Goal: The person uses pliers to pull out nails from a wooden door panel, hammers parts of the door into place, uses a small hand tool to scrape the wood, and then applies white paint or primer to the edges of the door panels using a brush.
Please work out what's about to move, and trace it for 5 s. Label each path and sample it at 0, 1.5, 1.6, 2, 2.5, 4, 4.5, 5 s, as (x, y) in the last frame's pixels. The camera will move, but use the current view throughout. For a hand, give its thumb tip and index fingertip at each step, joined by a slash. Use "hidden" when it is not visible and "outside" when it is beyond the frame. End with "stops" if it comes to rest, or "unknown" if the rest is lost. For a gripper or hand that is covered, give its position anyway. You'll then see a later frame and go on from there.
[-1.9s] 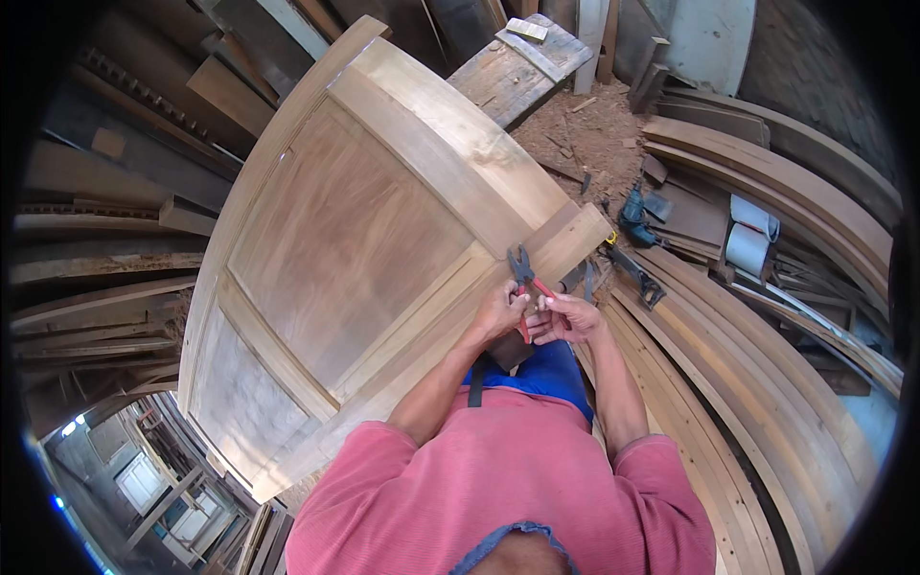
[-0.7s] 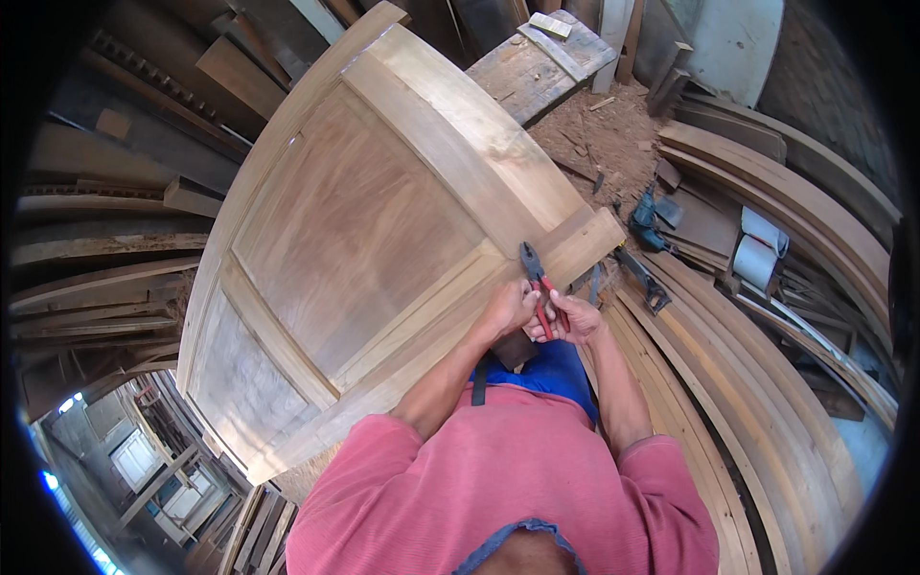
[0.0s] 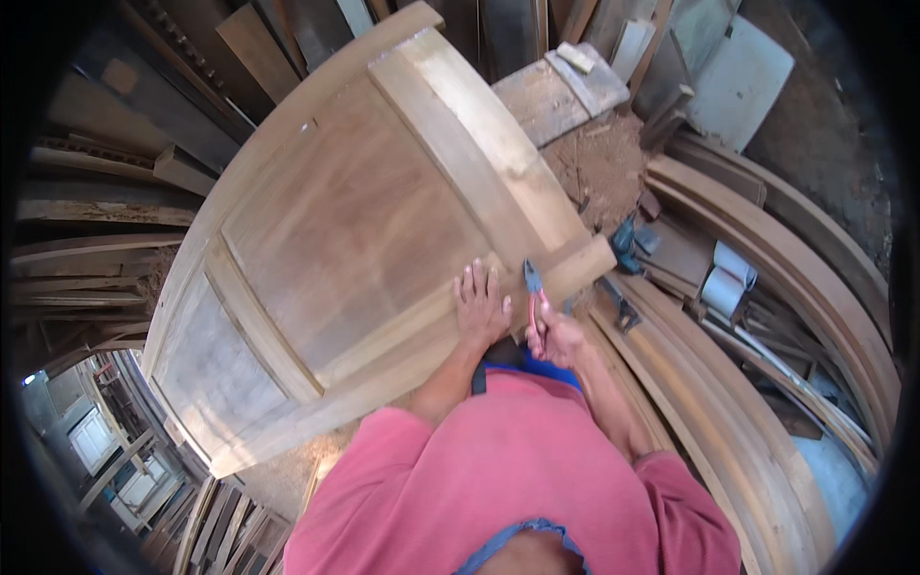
red-handled pliers: (535, 292) (476, 341) (470, 346) (428, 375) (342, 387) (324, 495) (330, 495) (335, 501)
right hand: (545, 304)/(544, 329) (483, 362)/(498, 366) (480, 370)/(496, 370) (449, 387)/(456, 388) (354, 396)/(367, 396) (324, 493)/(329, 493) (326, 491)/(330, 493) (332, 498)/(335, 499)

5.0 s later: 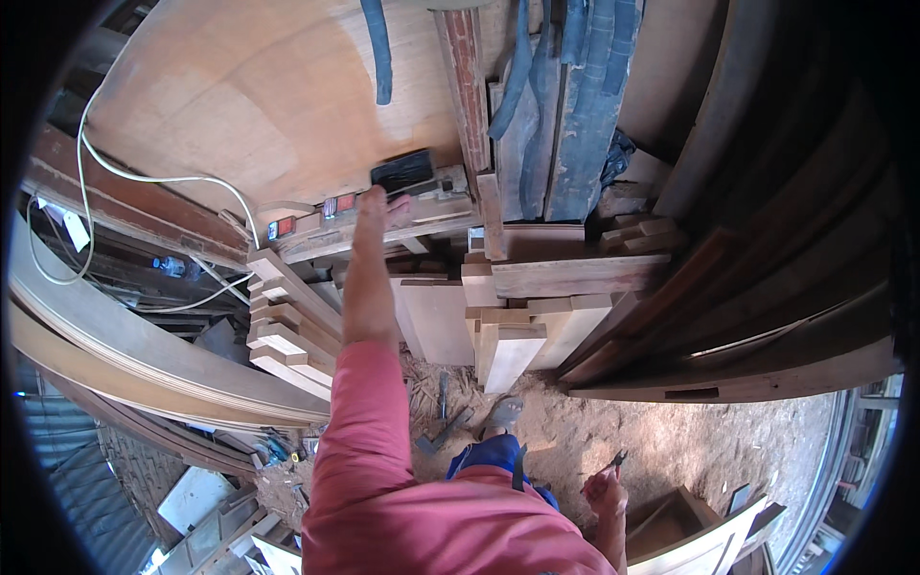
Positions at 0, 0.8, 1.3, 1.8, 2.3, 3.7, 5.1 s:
red-handled pliers: (615, 464) (602, 459) (607, 452) (606, 450) (590, 445) (538, 438) (516, 441)
small black plastic tray: (402, 171) (359, 207) (359, 207) (357, 204) (344, 206) stops
left hand: (381, 186)/(387, 183) (412, 208)/(421, 217) (389, 212)/(397, 214) (359, 208)/(370, 215) (378, 298)/(384, 306) (322, 212)/(322, 222) (316, 206)/(316, 210)
right hand: (613, 469)/(601, 478) (601, 467)/(588, 475) (605, 461)/(593, 469) (605, 458)/(592, 467) (585, 455)/(575, 462) (535, 448)/(525, 458) (508, 454)/(500, 460)

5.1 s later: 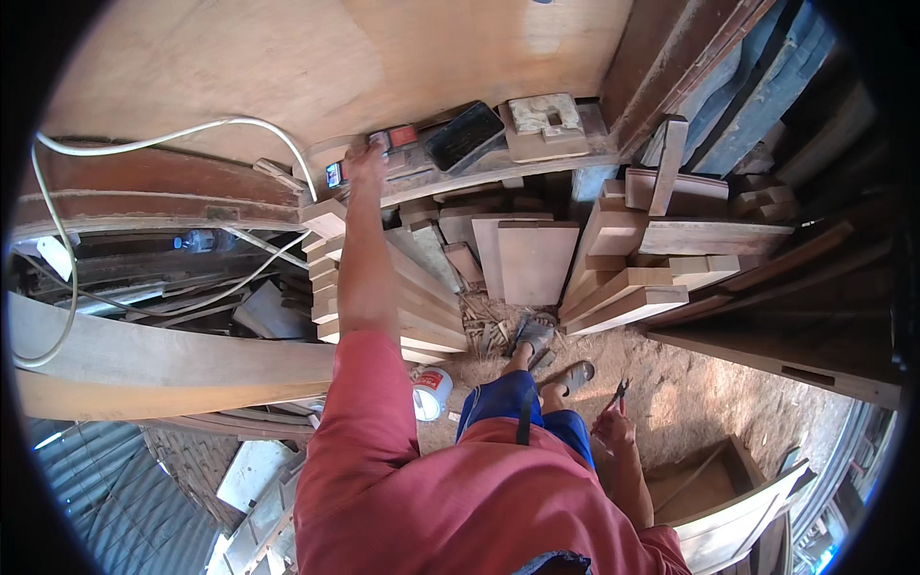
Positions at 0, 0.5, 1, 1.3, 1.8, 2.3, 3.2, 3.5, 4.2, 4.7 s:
red-handled pliers: (620, 395) (620, 389) (622, 398) (623, 393) (636, 415) (715, 458) (777, 478) (783, 475) stops
left hand: (381, 139)/(380, 144) (366, 165)/(367, 169) (447, 150)/(431, 152) (383, 134)/(369, 135) (526, 310)/(526, 310) (688, 349)/(681, 339) (796, 435)/(799, 430) (798, 463)/(803, 461) (781, 479)/(784, 469) (782, 480)/(785, 470)
right hand: (611, 410)/(604, 417) (615, 401)/(607, 411) (611, 412)/(604, 418) (614, 400)/(607, 410) (632, 415)/(622, 420) (700, 463)/(702, 458) (771, 475)/(774, 473) (780, 472)/(782, 469) (785, 464)/(786, 462) (786, 461)/(787, 460)

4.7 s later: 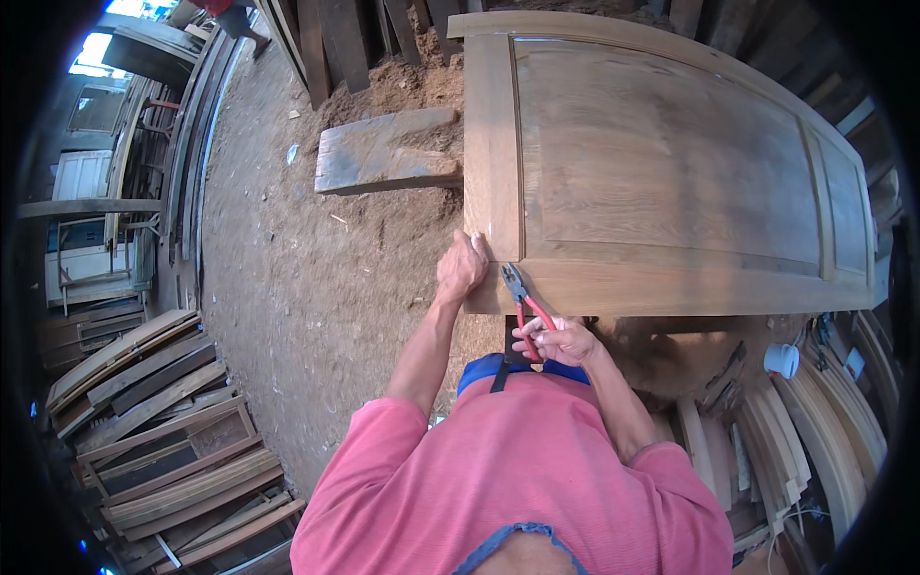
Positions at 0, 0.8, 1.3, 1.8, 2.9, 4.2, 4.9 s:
red-handled pliers: (520, 296) (515, 291) (521, 293) (522, 290) (519, 267) (731, 339) (784, 357)
left hand: (478, 235)/(464, 245) (479, 239)/(465, 246) (483, 242)/(472, 255) (483, 239)/(471, 251) (473, 236)/(454, 237) (759, 362)/(750, 367) (809, 388)/(794, 386)
right hand: (538, 338)/(527, 331) (516, 306)/(519, 328) (518, 304)/(523, 328) (524, 303)/(526, 327) (523, 293)/(527, 309) (774, 384)/(773, 378) (761, 449)/(760, 447)

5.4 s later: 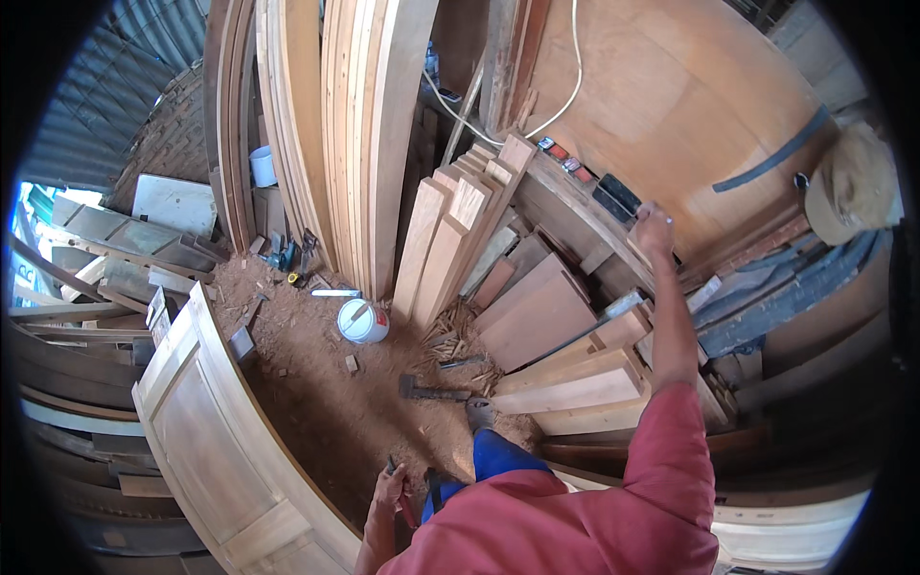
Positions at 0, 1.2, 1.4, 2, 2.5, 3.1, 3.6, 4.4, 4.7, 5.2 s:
red-handled pliers: (398, 489) (445, 380) (415, 357) stops
dark square-headed mallet: (427, 391) (427, 391) (427, 391) (431, 390) (436, 421) (284, 409) (274, 421) outside outside outside
left hand: (405, 464)/(402, 471) (377, 554)/(341, 564) (380, 559)/(339, 563) (377, 545)/(338, 559) (380, 538)/(341, 552) (373, 524)/(337, 538) (374, 541)/(354, 554) outside outside outside
right hand: (642, 210)/(642, 209) (444, 380)/(448, 375) (443, 378)/(441, 369) (459, 396)/(460, 383) (452, 431)/(459, 431) (336, 461)/(333, 450) (261, 443)/(268, 443) outside outside outside

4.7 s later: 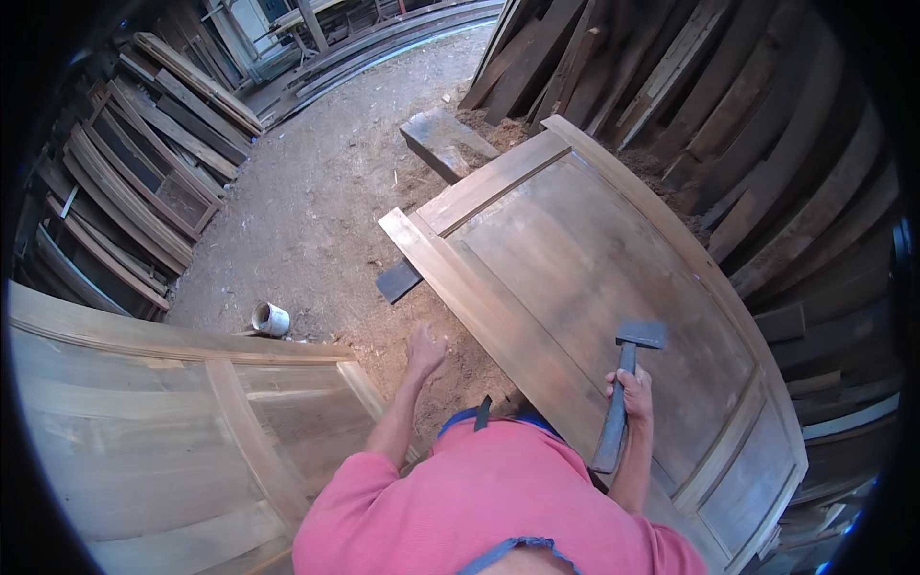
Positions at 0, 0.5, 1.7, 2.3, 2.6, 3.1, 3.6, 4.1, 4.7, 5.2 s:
dark square-headed mallet: (625, 377) (536, 270) (438, 246) (423, 242) (410, 243) (514, 317) (512, 550) outside outside outside
long wooden door stile: (546, 391) (546, 391) (546, 391) (546, 391) (546, 391) (572, 443) (609, 476) (629, 501) (629, 513) (643, 520)
left hand: (447, 341)/(429, 323) (395, 268)/(378, 267) (397, 250)/(399, 254) (387, 261)/(388, 263) (382, 260)/(383, 261) (455, 291)/(465, 268) (529, 408)/(554, 385) (597, 476)/(620, 461) (657, 518)/(677, 502) (666, 523)/(676, 505)
right hand: (622, 368)/(619, 370) (527, 264)/(526, 251) (420, 226)/(427, 219) (406, 230)/(415, 221) (399, 231)/(408, 220) (495, 304)/(507, 302) (521, 536)/(514, 540) (555, 574)/(551, 574) outside outside

